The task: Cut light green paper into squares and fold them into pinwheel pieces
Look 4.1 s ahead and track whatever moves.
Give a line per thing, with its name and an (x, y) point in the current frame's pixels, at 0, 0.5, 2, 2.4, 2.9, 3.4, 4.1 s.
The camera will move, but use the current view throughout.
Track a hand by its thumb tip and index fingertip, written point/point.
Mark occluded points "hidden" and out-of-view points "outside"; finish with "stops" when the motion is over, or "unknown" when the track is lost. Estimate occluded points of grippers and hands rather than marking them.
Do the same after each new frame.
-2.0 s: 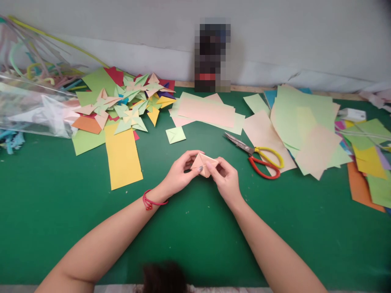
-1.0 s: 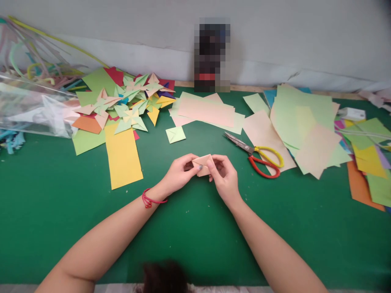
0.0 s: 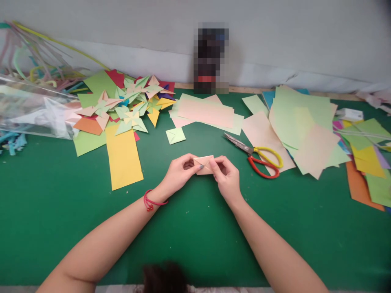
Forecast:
left hand: (202, 165)/(201, 164) (203, 166)/(200, 164) (201, 163)/(200, 163) (201, 164)/(197, 166) (202, 165)/(202, 163) (200, 163)/(196, 172) (206, 172)/(198, 172)

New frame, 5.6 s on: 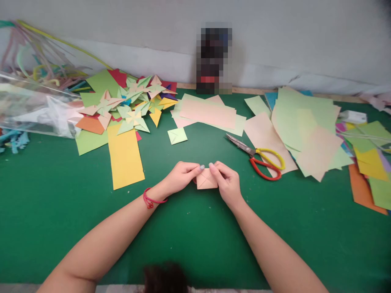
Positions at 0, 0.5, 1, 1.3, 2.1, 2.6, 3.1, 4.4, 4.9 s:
folded pink paper square: (206, 178) (202, 169) (201, 166) (218, 154) (227, 127) stops
large light green paper sheet: (304, 117) (304, 117) (304, 117) (304, 117) (305, 116) (308, 113) (321, 106) (290, 109) (295, 101)
small yellow-green paper offcut: (301, 130) (301, 130) (301, 130) (301, 130) (301, 130) (307, 124) (326, 126) (297, 123) (291, 119)
left hand: (204, 168)/(192, 179) (198, 159)/(194, 177) (196, 158)/(193, 174) (194, 156)/(196, 178) (196, 157)/(199, 175) (196, 157)/(199, 174) (196, 157)/(199, 174) (269, 121)/(267, 124) (254, 121)/(259, 117)
right hand: (211, 167)/(217, 181) (209, 169)/(209, 175) (207, 169)/(206, 170) (224, 157)/(222, 161) (275, 139)/(291, 131) (291, 141)/(286, 143) (328, 121)/(338, 123) (292, 139)/(283, 137) (294, 142)/(289, 134)

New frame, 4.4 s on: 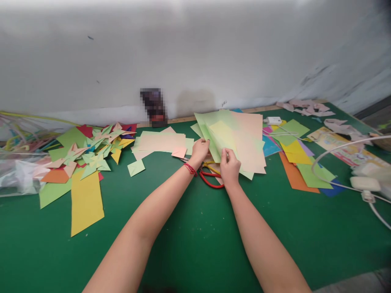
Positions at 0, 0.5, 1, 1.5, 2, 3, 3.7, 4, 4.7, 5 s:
large light green paper sheet: (212, 131) (201, 129) (157, 170) (152, 188) (157, 190) (166, 186) (165, 182) stops
left hand: (208, 140)/(211, 142) (187, 145)/(193, 141) (140, 186)/(146, 178) (138, 196)/(146, 187) (141, 206)/(150, 200) (174, 227)/(172, 202) (158, 221)/(169, 201) (167, 223)/(170, 200) (167, 223)/(167, 199) (168, 226)/(168, 199)
right hand: (223, 151)/(221, 150) (229, 153)/(226, 147) (203, 177)/(184, 174) (181, 212)/(181, 216) (173, 187)/(184, 192) (171, 179)/(180, 181) (171, 176)/(180, 181) stops

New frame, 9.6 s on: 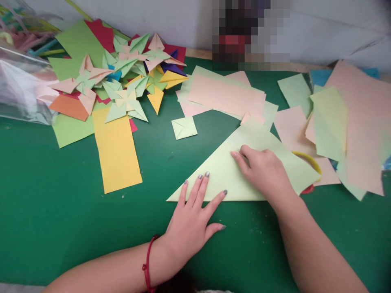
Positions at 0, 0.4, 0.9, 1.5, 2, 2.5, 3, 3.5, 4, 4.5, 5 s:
left hand: (225, 224)/(226, 191) (226, 224)/(225, 192) (222, 223)/(221, 191) (190, 219)/(181, 192) (220, 231)/(218, 195) stops
right hand: (236, 154)/(245, 163) (236, 153)/(242, 157) (229, 158)/(227, 162) (229, 158)/(227, 161) (233, 153)/(238, 152) (233, 149)/(240, 156) stops

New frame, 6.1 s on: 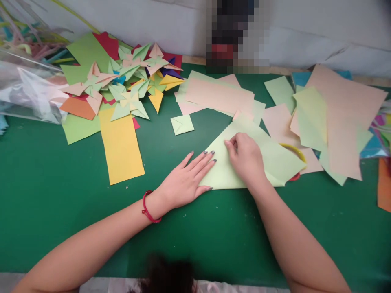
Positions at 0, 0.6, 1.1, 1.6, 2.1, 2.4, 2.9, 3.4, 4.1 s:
left hand: (213, 189)/(216, 162) (210, 183)/(215, 161) (209, 183)/(219, 165) (218, 175)/(225, 158) (218, 175)/(223, 153) unknown
right hand: (229, 141)/(232, 148) (228, 141)/(232, 147) (228, 141)/(231, 147) (228, 141)/(231, 147) (228, 141)/(231, 147) (228, 141)/(232, 147) (228, 141)/(230, 147) (223, 153)/(211, 142) (285, 163)/(281, 148)

